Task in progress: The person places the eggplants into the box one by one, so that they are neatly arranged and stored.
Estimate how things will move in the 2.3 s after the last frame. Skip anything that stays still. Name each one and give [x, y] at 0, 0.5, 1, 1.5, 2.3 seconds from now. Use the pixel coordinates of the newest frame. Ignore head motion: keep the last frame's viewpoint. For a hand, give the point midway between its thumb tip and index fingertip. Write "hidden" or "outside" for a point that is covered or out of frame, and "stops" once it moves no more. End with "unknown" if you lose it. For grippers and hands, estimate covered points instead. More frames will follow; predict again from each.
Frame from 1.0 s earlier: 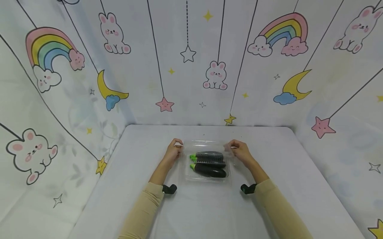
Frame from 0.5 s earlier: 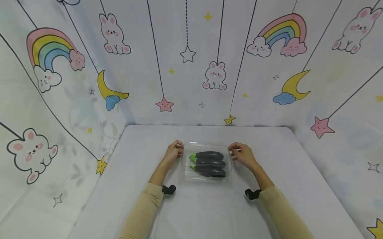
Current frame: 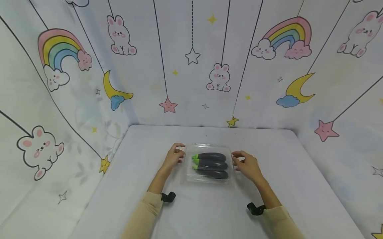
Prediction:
left hand: [185, 150] [183, 161] [183, 172] [185, 177] [185, 178]
right hand: [234, 156] [236, 166] [236, 173] [236, 179] [235, 180]

